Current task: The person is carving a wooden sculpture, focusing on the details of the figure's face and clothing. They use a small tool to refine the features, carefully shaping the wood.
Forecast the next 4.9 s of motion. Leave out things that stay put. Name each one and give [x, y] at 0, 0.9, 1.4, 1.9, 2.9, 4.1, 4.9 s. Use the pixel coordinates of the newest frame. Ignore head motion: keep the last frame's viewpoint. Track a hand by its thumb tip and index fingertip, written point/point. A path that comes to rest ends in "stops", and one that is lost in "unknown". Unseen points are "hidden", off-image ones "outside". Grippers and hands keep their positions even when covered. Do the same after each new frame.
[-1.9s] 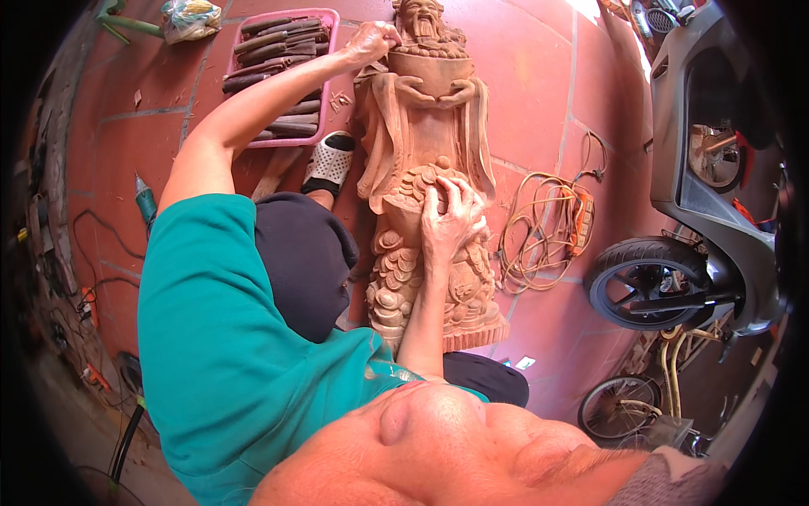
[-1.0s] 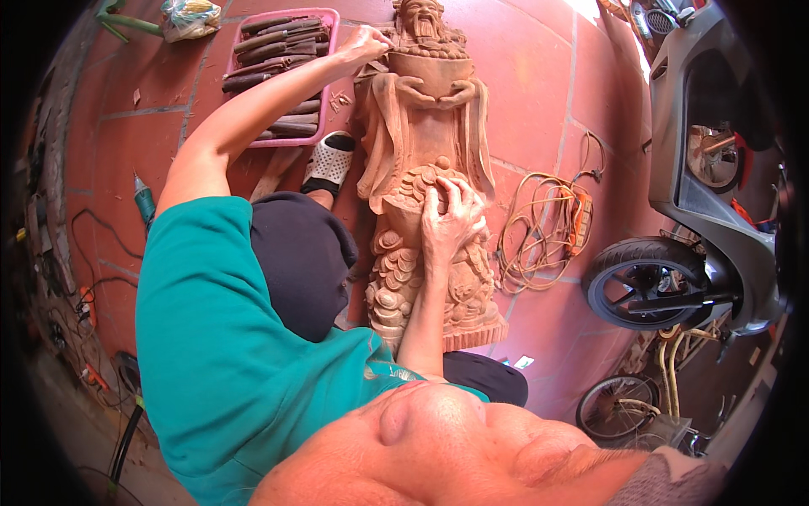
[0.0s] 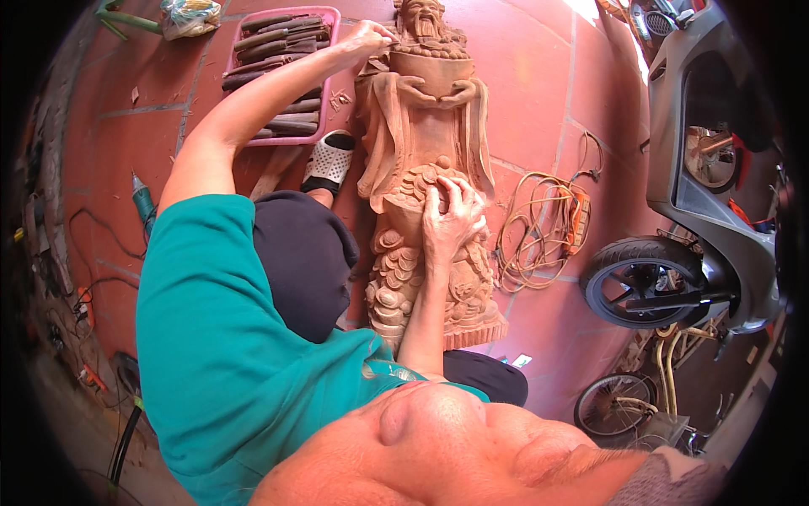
left hand: [392, 44]/[398, 45] [390, 48]/[396, 46] [392, 43]/[397, 44] [388, 43]/[394, 45] [373, 44]/[378, 45] [385, 45]/[390, 46] [382, 45]/[386, 45]

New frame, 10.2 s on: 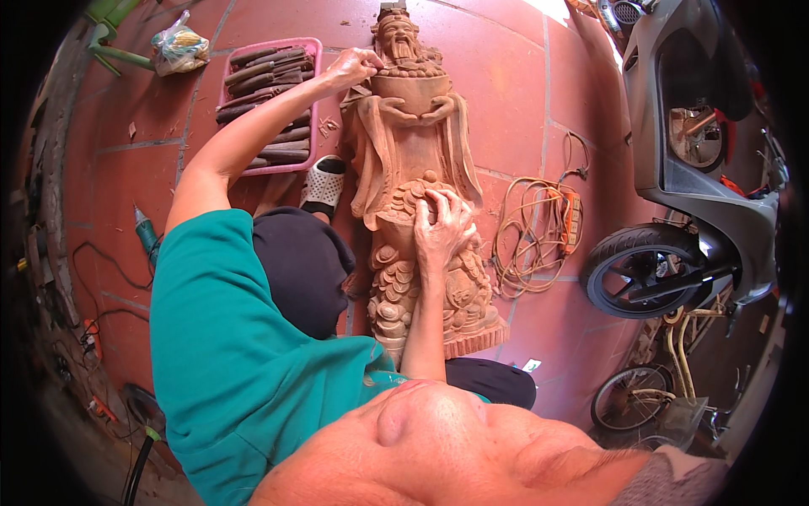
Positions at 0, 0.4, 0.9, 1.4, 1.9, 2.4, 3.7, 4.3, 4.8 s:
left hand: [373, 69]/[381, 65] [367, 70]/[377, 67] [373, 65]/[383, 64] [371, 65]/[378, 62] [367, 69]/[370, 65] [381, 68]/[378, 66] [370, 71]/[366, 73] [381, 71]/[376, 70] [382, 70]/[381, 66]

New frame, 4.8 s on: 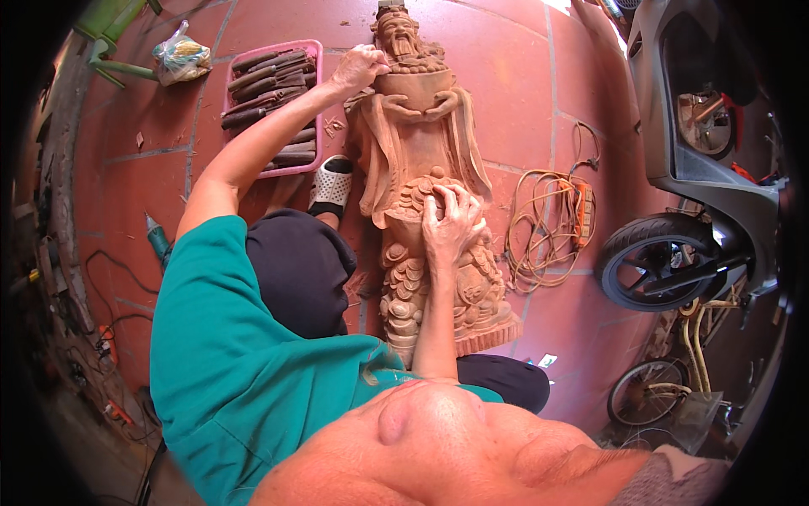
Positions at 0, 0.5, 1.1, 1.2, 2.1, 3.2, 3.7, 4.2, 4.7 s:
small carving tool: [389, 67] [390, 62] [386, 59] [391, 60] [398, 63] [401, 55] [393, 60] [388, 62] [384, 62]

